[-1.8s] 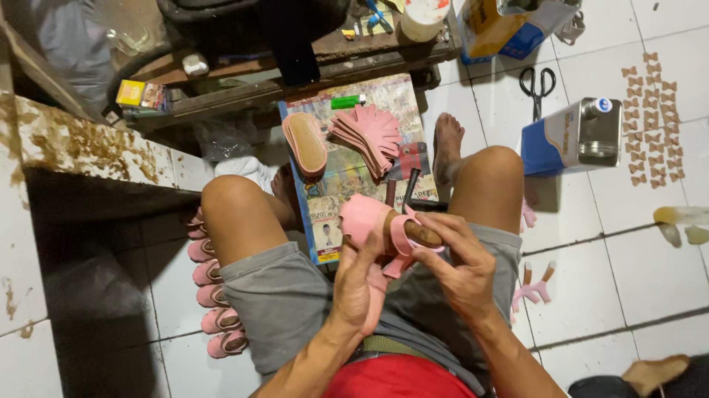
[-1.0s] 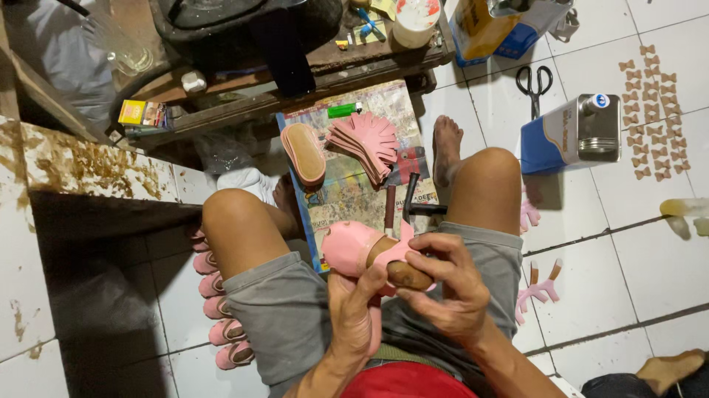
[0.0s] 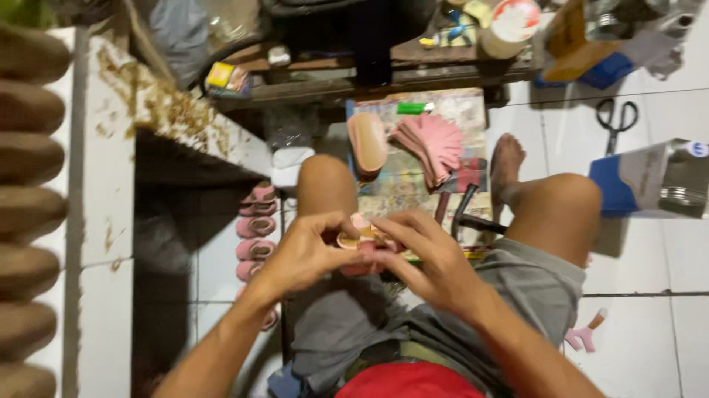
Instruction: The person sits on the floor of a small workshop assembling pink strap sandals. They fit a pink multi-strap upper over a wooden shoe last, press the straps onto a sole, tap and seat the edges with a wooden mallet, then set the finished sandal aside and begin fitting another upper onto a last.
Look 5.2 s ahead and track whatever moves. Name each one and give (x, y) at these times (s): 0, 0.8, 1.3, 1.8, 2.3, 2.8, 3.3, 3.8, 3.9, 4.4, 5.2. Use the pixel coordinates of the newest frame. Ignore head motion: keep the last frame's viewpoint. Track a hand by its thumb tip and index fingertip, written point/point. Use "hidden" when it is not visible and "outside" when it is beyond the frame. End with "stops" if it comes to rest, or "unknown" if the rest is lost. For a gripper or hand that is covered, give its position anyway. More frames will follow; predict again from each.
pink strap sandal on wooden last: (361, 243) (343, 246) (346, 253) (356, 276) (354, 277) (371, 243) (378, 236) (378, 253) (384, 246) (343, 238) (346, 250)
left hand: (365, 252)/(359, 244) (344, 250)/(340, 242) (346, 279)/(339, 257) (352, 304)/(339, 293) (349, 302)/(333, 293) (334, 277)/(356, 267) (336, 264)/(378, 254) (348, 264)/(376, 265) (346, 267)/(355, 265) (345, 259)/(323, 254) (344, 269)/(340, 249)
right hand: (386, 259)/(383, 228) (347, 237)/(353, 230) (347, 267)/(351, 219) (357, 293)/(357, 255) (351, 261)/(350, 251) (366, 214)/(359, 216) (368, 202)/(369, 216) (366, 227)/(392, 214) (374, 230)/(383, 205) (341, 226)/(342, 215) (365, 267)/(350, 254)

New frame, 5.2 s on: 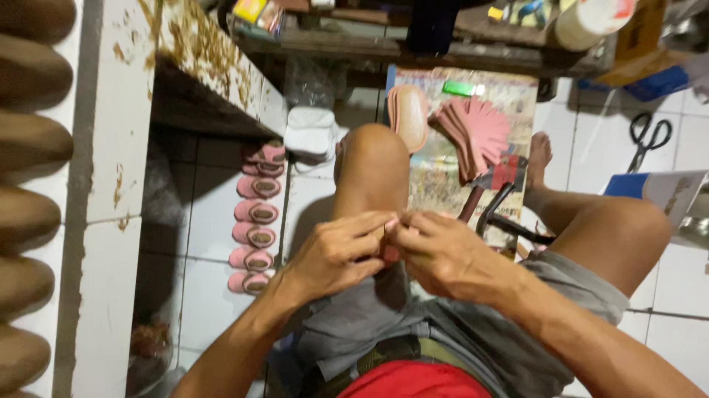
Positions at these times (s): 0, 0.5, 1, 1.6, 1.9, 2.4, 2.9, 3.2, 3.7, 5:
pink strap sandal on wooden last: (391, 240) (427, 204) (414, 196) (395, 172) (400, 187) (409, 198) (417, 202) (407, 198) (362, 189) (378, 186)
brown wooden mallet stick with pale end: (470, 206) (470, 206) (470, 206) (470, 206) (470, 206) (470, 206) (470, 206) (470, 206) (461, 231) (426, 217)
left hand: (384, 260)/(385, 238) (420, 257)/(382, 208) (411, 232)/(394, 171) (388, 161)/(398, 136) (394, 179)/(405, 156) (409, 196)/(413, 180) (423, 204)/(422, 188) (397, 205)/(404, 158) (342, 166)/(360, 144) (381, 168)/(377, 145)
right hand: (409, 261)/(397, 246) (435, 236)/(428, 191) (423, 224)/(423, 178) (426, 164)/(413, 128) (422, 170)/(410, 143) (419, 192)/(417, 176) (430, 199)/(431, 184) (456, 181)/(455, 168) (454, 220)/(462, 196) (426, 224)/(415, 202)

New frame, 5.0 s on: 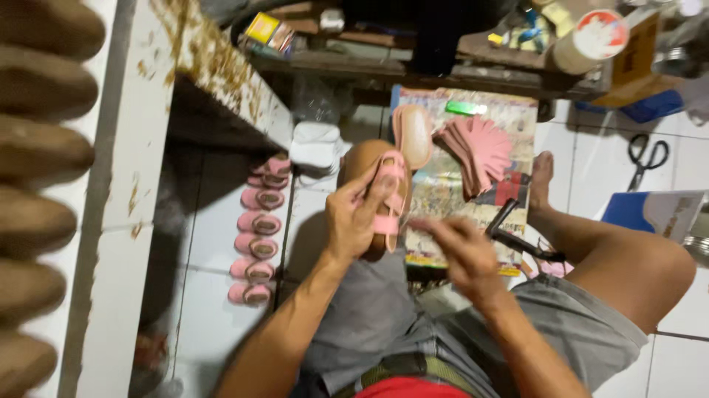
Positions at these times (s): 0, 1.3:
brown wooden mallet stick with pale end: (434, 232) (467, 236)
left hand: (390, 184)/(385, 161) (374, 190)/(379, 166)
right hand: (433, 239)/(422, 217) (454, 245)/(452, 221)

